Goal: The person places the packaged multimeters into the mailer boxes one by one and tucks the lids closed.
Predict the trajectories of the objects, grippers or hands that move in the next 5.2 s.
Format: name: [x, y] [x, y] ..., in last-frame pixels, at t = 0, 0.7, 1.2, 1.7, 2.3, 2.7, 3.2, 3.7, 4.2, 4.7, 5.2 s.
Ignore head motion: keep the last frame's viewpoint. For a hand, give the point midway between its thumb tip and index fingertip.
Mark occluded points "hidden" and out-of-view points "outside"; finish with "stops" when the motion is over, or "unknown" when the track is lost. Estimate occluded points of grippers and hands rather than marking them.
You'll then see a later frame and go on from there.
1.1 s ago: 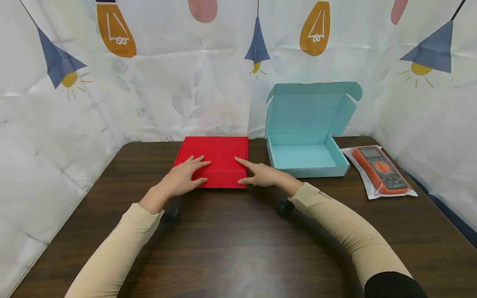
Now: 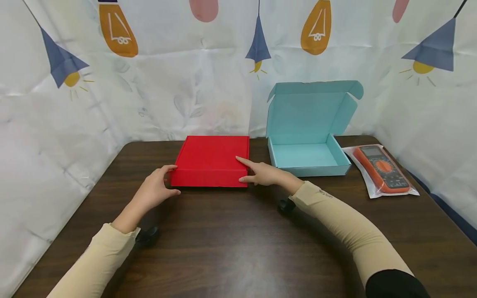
left hand: [168, 180] [167, 176] [167, 175] [167, 176] [171, 173] [175, 170] [180, 168] [184, 167] [188, 165] stops

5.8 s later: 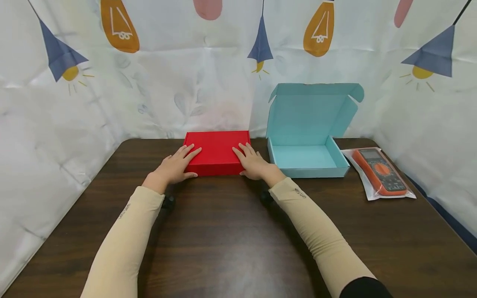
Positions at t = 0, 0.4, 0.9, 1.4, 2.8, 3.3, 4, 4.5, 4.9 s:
left hand: [189, 163] [191, 162] [191, 161] [191, 161] [194, 157] [203, 146] [239, 143] [258, 146] [265, 151]
right hand: [229, 162] [229, 162] [229, 162] [229, 162] [242, 164] [268, 152] [311, 138] [335, 134] [349, 137]

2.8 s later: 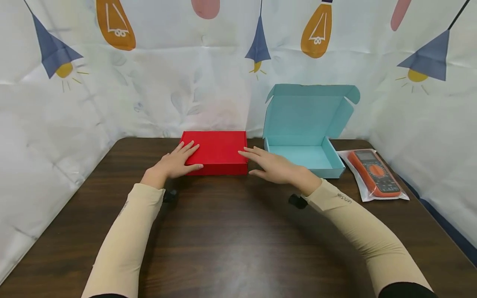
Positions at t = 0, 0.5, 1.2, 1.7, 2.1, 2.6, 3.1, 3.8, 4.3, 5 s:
bagged orange multimeter: [373, 174] [373, 174] [373, 174] [373, 174] [373, 174] [373, 174] [373, 174] [375, 173] [376, 172] [385, 166]
left hand: [191, 157] [200, 146] [236, 143] [255, 146] [262, 151] stops
right hand: [238, 164] [265, 152] [307, 139] [331, 135] [345, 138] [362, 152] [359, 159] [358, 159] [358, 158] [366, 152]

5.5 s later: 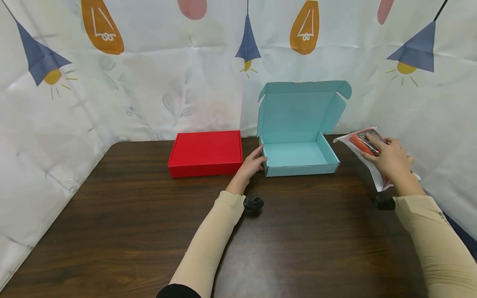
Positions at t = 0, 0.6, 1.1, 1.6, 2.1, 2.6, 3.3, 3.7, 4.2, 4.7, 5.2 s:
bagged orange multimeter: [377, 156] [368, 155] [357, 154] [338, 150] [321, 145] [310, 142] [304, 138] [298, 140] [294, 144] [297, 148] [296, 151]
right hand: [362, 142] [349, 142] [338, 144] [320, 142] [308, 140] [297, 141] [288, 142] [283, 147] [280, 150] [280, 156] [280, 158]

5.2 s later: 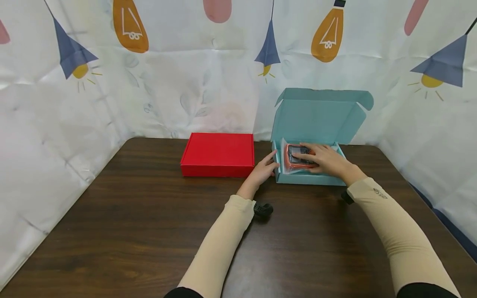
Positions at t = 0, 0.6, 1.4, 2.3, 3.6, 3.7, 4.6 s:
light blue mailer box: [315, 139] [315, 139] [315, 139] [315, 139] [315, 139] [315, 139] [336, 137]
left hand: [271, 157] [271, 157] [271, 157] [271, 157] [264, 135] [264, 135] [272, 129]
right hand: [294, 164] [293, 164] [291, 163] [303, 162] [359, 133] [357, 132] [352, 131]

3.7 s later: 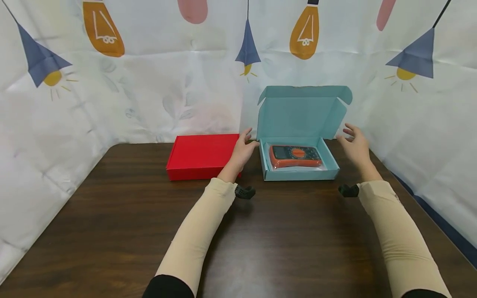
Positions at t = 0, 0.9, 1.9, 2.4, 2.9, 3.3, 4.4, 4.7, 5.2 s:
light blue mailer box: [298, 138] [299, 138] [297, 140] [295, 141] [296, 142] [296, 144] [296, 153] stops
left hand: [248, 134] [256, 128] [256, 133] [253, 135] [253, 136] [253, 139] [255, 151] [255, 155] [254, 147]
right hand: [338, 127] [333, 126] [324, 132] [324, 135] [325, 136] [327, 140] [328, 153] [327, 157] [333, 148]

